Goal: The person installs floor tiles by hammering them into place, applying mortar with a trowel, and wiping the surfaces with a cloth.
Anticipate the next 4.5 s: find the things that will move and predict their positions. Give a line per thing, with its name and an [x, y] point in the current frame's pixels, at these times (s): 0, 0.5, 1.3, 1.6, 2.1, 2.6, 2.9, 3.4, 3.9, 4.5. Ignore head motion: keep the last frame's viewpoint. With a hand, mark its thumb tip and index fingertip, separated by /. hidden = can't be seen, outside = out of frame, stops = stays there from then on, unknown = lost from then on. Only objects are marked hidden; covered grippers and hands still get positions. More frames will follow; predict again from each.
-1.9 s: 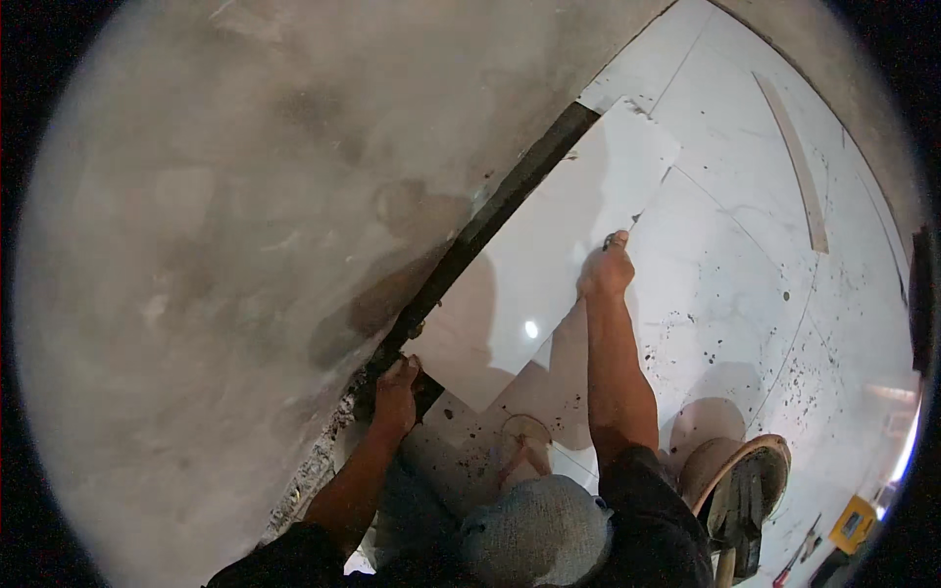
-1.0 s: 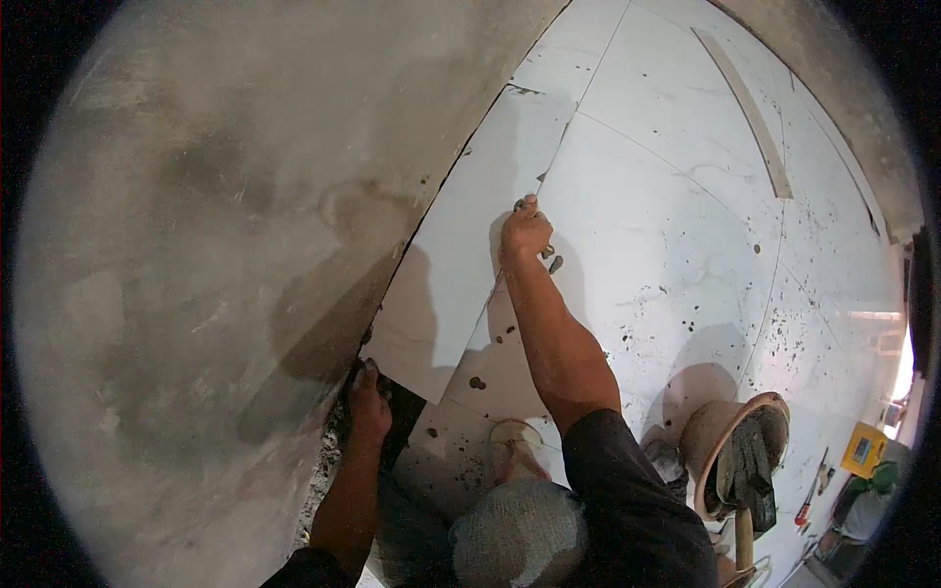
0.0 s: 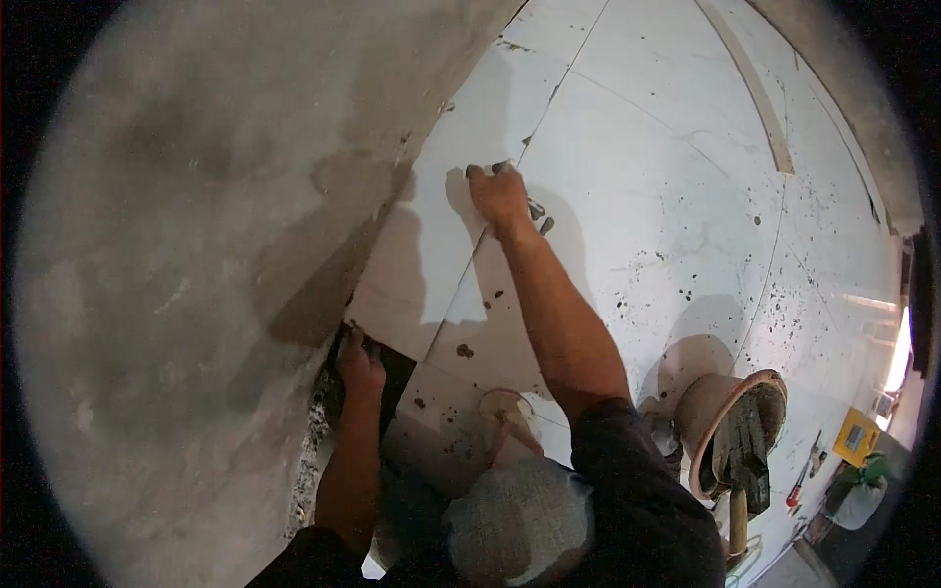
white rectangular floor tile: [447, 191] [435, 219] [434, 222] [434, 223] [438, 220] [448, 187] stops
brown cloth rag: [660, 435] hidden hidden hidden hidden hidden hidden hidden hidden [630, 500]
left hand: [366, 335]/[353, 318] [353, 322]/[355, 319] [354, 319]/[356, 322] [355, 319]/[360, 324] [358, 316]/[354, 320] [360, 351]/[345, 346] [281, 477]/[273, 458] outside [320, 503]/[313, 493] [307, 479]/[295, 472]
right hand: [474, 166]/[494, 176] [486, 158]/[492, 164] [480, 164]/[495, 167] [475, 170]/[497, 164] [477, 179]/[500, 161] [562, 342]/[564, 324] [560, 356]/[558, 334] [539, 371]/[541, 346] [618, 434]/[621, 409] [611, 534]/[625, 520]

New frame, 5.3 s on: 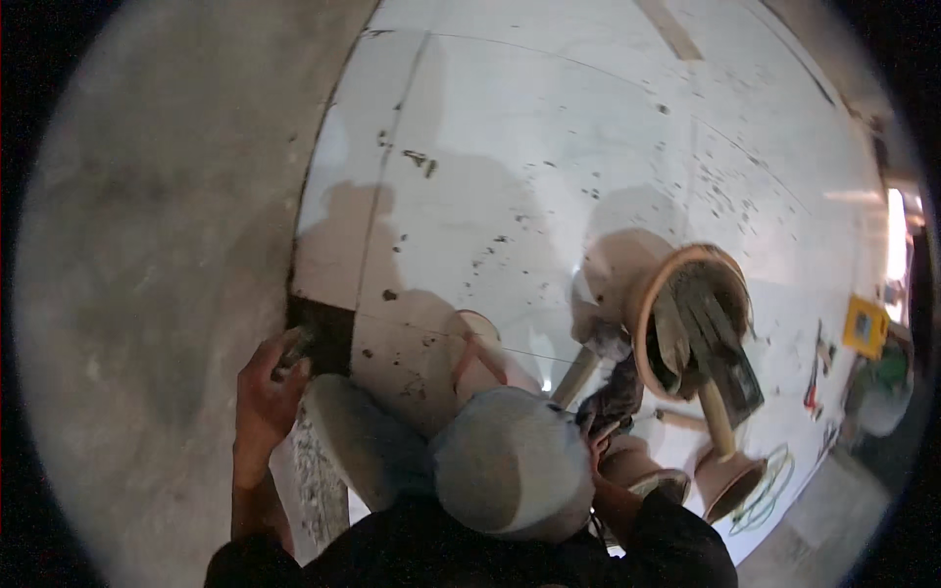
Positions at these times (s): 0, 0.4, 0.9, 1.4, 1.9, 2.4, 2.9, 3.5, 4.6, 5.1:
brown cloth rag: [612, 404] [566, 445] [561, 585] outside outside outside [430, 587] outside outside [436, 428]
left hand: [299, 362]/[292, 335] [362, 338]/[360, 322] outside/[566, 563] outside outside outside outside outside [335, 569]/[356, 552] [422, 402]/[454, 406]
right hand: [561, 429]/[582, 407] [572, 446]/[590, 428] outside outside outside outside outside/[443, 583] outside/[441, 577] outside [444, 461]/[457, 391]

